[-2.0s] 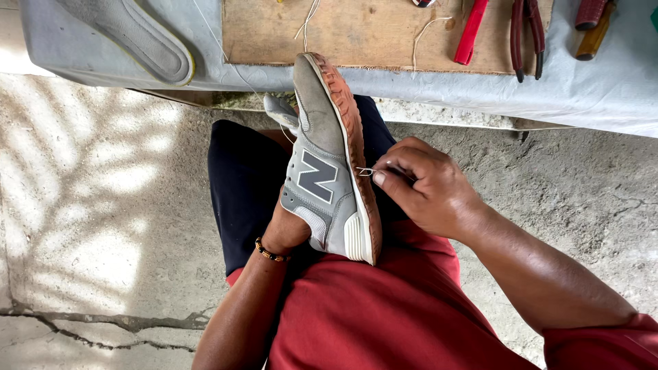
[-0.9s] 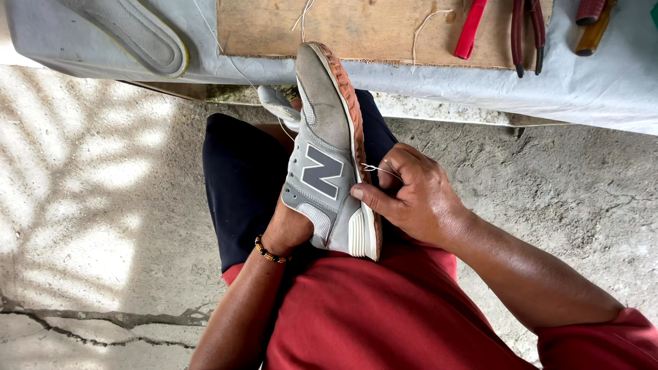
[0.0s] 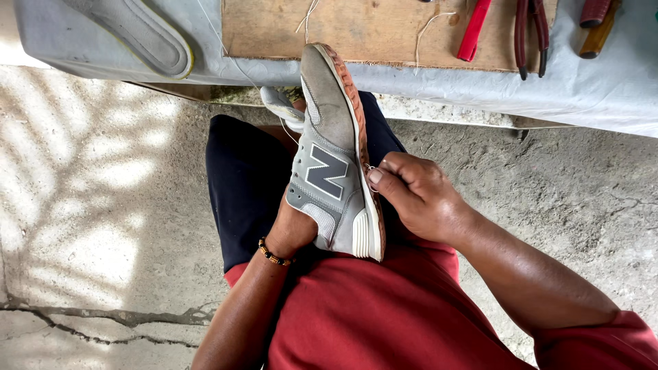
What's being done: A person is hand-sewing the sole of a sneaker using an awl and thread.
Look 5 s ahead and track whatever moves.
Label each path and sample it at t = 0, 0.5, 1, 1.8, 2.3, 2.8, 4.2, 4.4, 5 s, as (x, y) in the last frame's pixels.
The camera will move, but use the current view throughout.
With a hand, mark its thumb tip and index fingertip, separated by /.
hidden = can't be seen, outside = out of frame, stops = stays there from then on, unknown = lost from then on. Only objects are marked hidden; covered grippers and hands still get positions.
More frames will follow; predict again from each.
grey New Balance sneaker: (335, 159) (336, 162) (331, 162) (343, 165) (345, 162) (343, 164) (344, 197) (320, 201) (328, 169)
wooden-handled sewing awl: (425, 156) (434, 152) (406, 165) (410, 167) (413, 168) (406, 169) (371, 154) (353, 154) (410, 114)
long white thread: (370, 170) (380, 166) (374, 173) (380, 172) (381, 170) (379, 177) (230, 122) (246, 204) (203, 114)
left hand: (334, 193)/(333, 185) (337, 193)/(338, 186) (325, 183)/(324, 175) (350, 195)/(344, 185) (287, 162)/(288, 183) (344, 186)/(342, 184) (337, 237)/(327, 227) (329, 241)/(311, 237) (329, 175)/(325, 164)
right hand: (374, 172)/(384, 190) (411, 148)/(413, 134) (391, 172)/(394, 195) (389, 172)/(396, 190) (389, 170)/(395, 184) (384, 173)/(392, 188) (384, 159)/(343, 167) (396, 150)/(323, 158) (403, 100)/(383, 111)

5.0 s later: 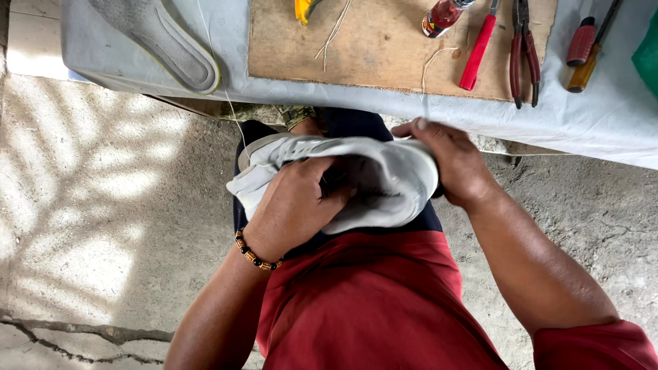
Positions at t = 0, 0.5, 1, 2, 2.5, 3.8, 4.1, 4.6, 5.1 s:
grey New Balance sneaker: (344, 180) (333, 161) (332, 156) (311, 158) (303, 156) (312, 153) (327, 160) (354, 211) (343, 211)
wooden-handled sewing awl: (421, 133) (447, 116) (478, 59) (376, 154) (348, 155) (393, 141) (453, 128) (472, 152) (390, 156)
red utility knife: (480, 44) (480, 44) (489, 27) (340, 164) (322, 160) (359, 159) (408, 150) (420, 181) (349, 169)
long white thread: (236, 123) (316, 169) (324, 159) (308, 162) (303, 163) (269, 158) stops
left hand: (347, 184)/(342, 175) (344, 176)/(335, 150) (329, 169)/(328, 158) (308, 176)/(306, 176) (308, 174)/(311, 179) (326, 162)/(317, 114) (338, 150)/(336, 124) (307, 193)/(301, 198) (322, 188)/(319, 177)
right hand: (415, 120)/(394, 130) (426, 118)/(423, 124) (468, 72)/(474, 44) (385, 168)/(362, 145) (367, 164)/(371, 161) (393, 161)/(376, 137) (423, 142)/(413, 108) (432, 166)/(420, 132) (362, 167)/(356, 141)

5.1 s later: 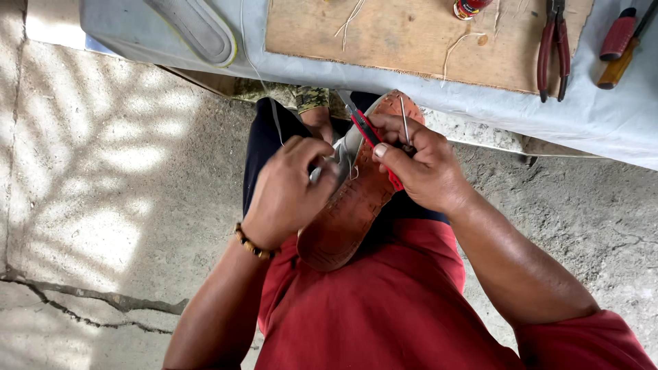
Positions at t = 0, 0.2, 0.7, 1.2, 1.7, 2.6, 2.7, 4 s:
grey New Balance sneaker: (355, 190) (363, 187) (367, 171) (367, 172) stops
wooden-handled sewing awl: (407, 139) (411, 141) (417, 195) (403, 196) (405, 200) (528, 34) (522, 41) (457, 103)
red utility knife: (370, 137) (377, 141) (389, 197) (387, 198) (393, 202) (512, 34) (515, 20) (511, 26)
left hand: (335, 166)/(333, 155) (357, 174)/(353, 171) (344, 170)/(336, 176) (345, 172)/(337, 178) (345, 168)/(337, 178) (333, 135)/(325, 149) (338, 137)/(331, 148) (338, 88)/(341, 82)
right hand: (377, 148)/(373, 121) (383, 151)/(378, 123) (399, 207)/(383, 182) (395, 206)/(376, 184) (398, 211)/(377, 190) (503, 55)/(516, 35) (507, 36)/(520, 18) (436, 113)/(439, 99)

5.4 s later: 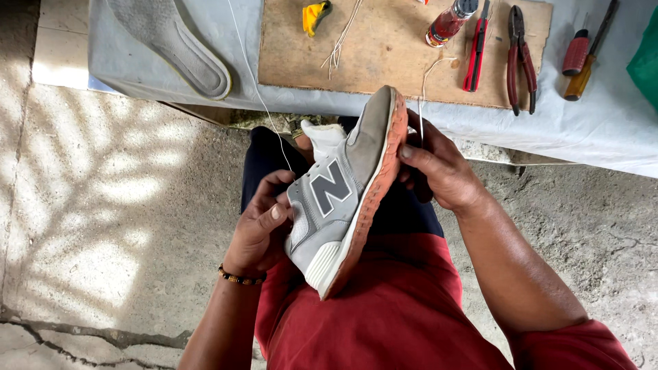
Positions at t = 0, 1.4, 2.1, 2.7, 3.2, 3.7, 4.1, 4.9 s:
grey New Balance sneaker: (344, 193) (339, 186) (333, 195) (319, 185) (324, 182) (328, 184) (318, 172) (355, 178)
wooden-handled sewing awl: (422, 139) (404, 172) (395, 197) (398, 205) (395, 203) (394, 203) (393, 196) hidden
left hand: (282, 208)/(289, 179) (338, 231)/(347, 207) (309, 228)/(322, 208) (325, 236)/(333, 215) (315, 225)/(322, 201) (305, 226)/(316, 203) (323, 212)/(328, 197) (321, 199)/(325, 159)
right hand: (402, 149)/(401, 115) (386, 195)/(387, 179) (397, 206)/(374, 178) (402, 214)/(383, 194) (399, 209)/(380, 189) (399, 212)/(380, 189) (384, 219)/(381, 204) (404, 198)/(376, 177)

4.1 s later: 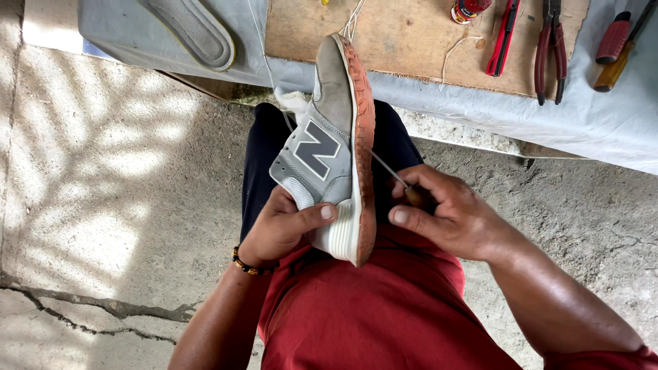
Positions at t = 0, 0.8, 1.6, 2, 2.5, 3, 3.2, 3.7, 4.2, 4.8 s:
grey New Balance sneaker: (329, 156) (366, 163) (324, 180) (329, 197) (331, 198) (321, 196) (317, 199) (319, 197) (327, 194) (330, 193)
wooden-handled sewing awl: (406, 186) hidden (392, 194) (401, 203) (404, 206) (395, 199) (391, 196) (394, 187) (396, 178) (401, 174)
long white thread: (272, 87) (272, 87) (272, 87) (272, 87) (272, 87) (272, 87) (272, 87) (272, 87) (272, 87) (291, 107)
left hand: (331, 199)/(337, 183) (331, 186)/(337, 142) (318, 204)/(327, 178) (313, 212)/(328, 190) (316, 212)/(329, 191) (319, 218)/(327, 197) (323, 216)/(331, 196) (327, 207)/(332, 179) (304, 168)/(308, 181) (331, 206)/(342, 191)
right hand: (396, 210)/(393, 193) (416, 188)/(386, 163) (402, 205)/(381, 197) (406, 209)/(383, 183) (411, 213)/(387, 192) (406, 204)/(381, 191) (404, 200)/(380, 191) (379, 196)/(355, 187) (386, 186)/(371, 169) (331, 214)/(316, 208)

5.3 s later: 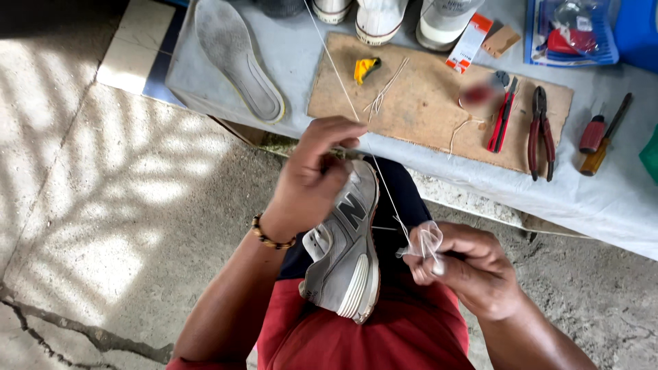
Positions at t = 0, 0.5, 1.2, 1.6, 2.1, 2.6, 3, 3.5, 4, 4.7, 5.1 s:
long white thread: (386, 190) (377, 178) (353, 196) (365, 229) (372, 239) (404, 213) (408, 197) (401, 184) (393, 168) (338, 90) (387, 119)
left hand: (340, 163)/(361, 132) (346, 73)/(356, 55) (279, 99)/(289, 95) (324, 164)/(306, 189) (356, 212)/(338, 228) (337, 155)/(363, 133) outside outside outside outside outside
right hand: (431, 266)/(421, 261) (443, 273)/(430, 253) (453, 249)/(434, 240) (440, 245)/(435, 251) (436, 242)/(424, 240) (456, 236)/(442, 240) (460, 232)/(450, 231) unknown

